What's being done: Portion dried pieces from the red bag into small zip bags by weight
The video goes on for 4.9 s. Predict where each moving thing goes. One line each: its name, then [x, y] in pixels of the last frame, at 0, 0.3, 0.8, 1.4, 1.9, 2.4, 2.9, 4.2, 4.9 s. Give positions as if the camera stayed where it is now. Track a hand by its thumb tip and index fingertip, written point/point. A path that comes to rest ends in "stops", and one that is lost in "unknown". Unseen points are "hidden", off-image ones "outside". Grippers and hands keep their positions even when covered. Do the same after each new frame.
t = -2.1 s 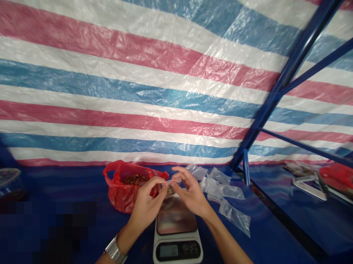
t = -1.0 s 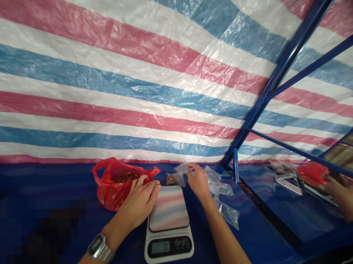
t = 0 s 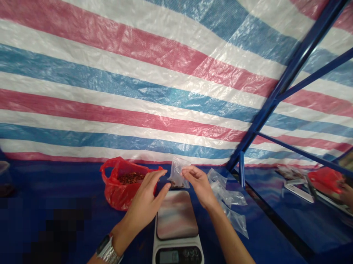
small clear zip bag: [179, 173] [174, 169] [181, 167] [172, 169] [169, 162] [186, 168] [127, 160] [94, 166] [89, 179]
left hand: [167, 184]/[167, 173] [167, 182]/[167, 175] [166, 181]/[167, 175] [169, 186]/[164, 168] [165, 180]/[167, 169] [169, 184]/[168, 173] [129, 158]/[127, 154] [121, 162]/[117, 162] [119, 160]/[120, 165]
right hand: [183, 171]/[182, 171] [180, 173]/[179, 175] [182, 171]/[178, 171] [170, 181]/[173, 185] [171, 186]/[172, 179] [172, 182]/[172, 185] [177, 174]/[171, 173] [142, 177]/[139, 177] [138, 183]/[132, 181]

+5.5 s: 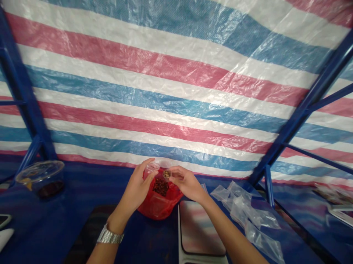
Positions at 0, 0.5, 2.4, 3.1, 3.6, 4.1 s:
small clear zip bag: [151, 172] [165, 175] [138, 206] [136, 206] [170, 173] [165, 184]
small clear plastic scoop cup: [168, 175] [174, 168] [163, 195] [168, 188] [183, 166] [170, 178]
left hand: [155, 170]/[154, 160] [167, 179]/[164, 161] [148, 209]/[141, 195] [149, 199]/[138, 191] [175, 177]/[172, 163] [172, 180]/[169, 172]
right hand: [168, 178]/[167, 172] [174, 172]/[167, 167] [168, 199]/[159, 197] [164, 195]/[158, 193] [185, 170]/[178, 163] [175, 178]/[160, 172]

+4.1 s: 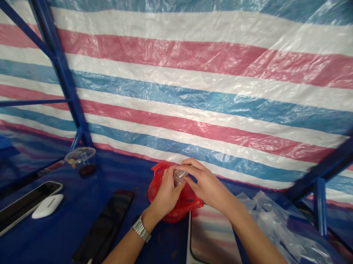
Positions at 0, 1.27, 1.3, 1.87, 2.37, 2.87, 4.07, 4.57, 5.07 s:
small clear zip bag: [176, 180] [155, 190] [155, 189] [149, 181] [165, 177] [178, 176] [158, 181] [158, 177] [155, 186]
small clear plastic scoop cup: [181, 175] [174, 188] [175, 188] [173, 188] [183, 172] [184, 173] [177, 183] stops
red plastic bag of dried pieces: [174, 194] [175, 195] [175, 194] [182, 197] [182, 197] [182, 197] [175, 196] [179, 195] [180, 194]
left hand: [184, 177]/[182, 168] [164, 185]/[162, 190] [165, 185]/[163, 189] [162, 178]/[152, 169] [169, 180]/[167, 162] [186, 176]/[179, 159] [162, 184]/[161, 176] [166, 178]/[165, 170] [166, 177]/[165, 171]
right hand: [187, 176]/[171, 167] [175, 192]/[169, 188] [175, 192]/[169, 188] [174, 194]/[169, 186] [186, 178]/[178, 174] [190, 176]/[179, 169] [179, 186]/[177, 182] [180, 188]/[175, 183] [180, 189]/[175, 185]

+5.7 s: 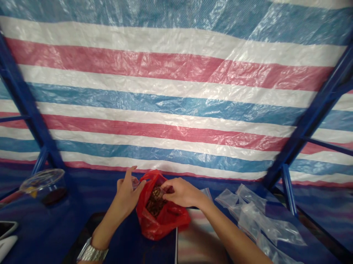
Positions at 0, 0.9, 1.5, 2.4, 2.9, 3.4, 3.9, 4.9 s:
small clear zip bag: [134, 184] [155, 189] [156, 192] [155, 187] [172, 189] [197, 210] [199, 226] [199, 229]
small clear plastic scoop cup: [160, 193] [163, 184] [161, 185] [165, 185] hidden hidden hidden hidden
left hand: [144, 179]/[137, 168] [164, 188]/[157, 167] [164, 187]/[155, 167] [162, 189]/[153, 167] [175, 191]/[175, 182] [181, 210]/[183, 196] [167, 196]/[169, 192] [172, 195]/[176, 193]
right hand: [163, 198]/[159, 196] [170, 188]/[160, 184] [167, 187]/[157, 181] [155, 199]/[154, 184] [179, 184]/[180, 184] [202, 198]/[204, 202] [201, 210]/[198, 207] [206, 195]/[205, 202]

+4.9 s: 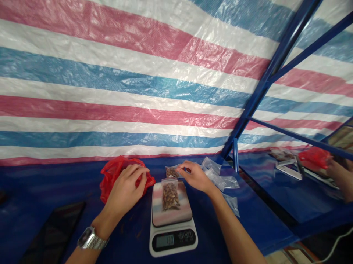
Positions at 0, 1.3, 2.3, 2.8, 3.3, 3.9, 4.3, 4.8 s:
small clear zip bag: [170, 195] [136, 174] [139, 170] [165, 181] [173, 198] stops
left hand: [145, 173]/[150, 172] [130, 167]/[139, 173] [132, 166]/[141, 169] [148, 173]/[156, 166] [138, 171]/[143, 166] [144, 172]/[146, 164] [140, 168]/[140, 160] [143, 173]/[148, 167]
right hand: [177, 168]/[176, 174] [130, 167]/[125, 165] [136, 164]/[133, 164] [166, 171]/[166, 168] [177, 164]/[174, 165] [181, 160]/[177, 161] [175, 167]/[171, 168] [173, 177]/[168, 178]

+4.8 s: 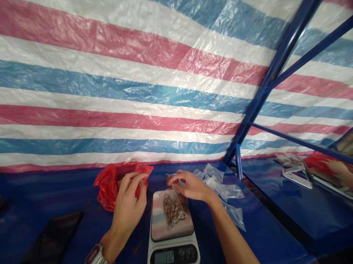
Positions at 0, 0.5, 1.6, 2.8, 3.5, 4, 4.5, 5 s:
small clear zip bag: [173, 208] [173, 208] [167, 191] [140, 177] [170, 210] [170, 210] [170, 210] [164, 190]
left hand: [142, 180]/[147, 174] [147, 184]/[153, 178] [162, 186]/[162, 186] [134, 178]/[136, 172] [148, 184]/[155, 186] [145, 182]/[152, 185] [145, 181]/[153, 185] [160, 188]/[162, 194]
right hand: [173, 185]/[168, 186] [173, 185]/[168, 186] [166, 176]/[166, 172] [145, 173]/[146, 168] [177, 174]/[175, 175] [179, 171]/[177, 174] [173, 184]/[170, 187] [169, 179]/[172, 180]

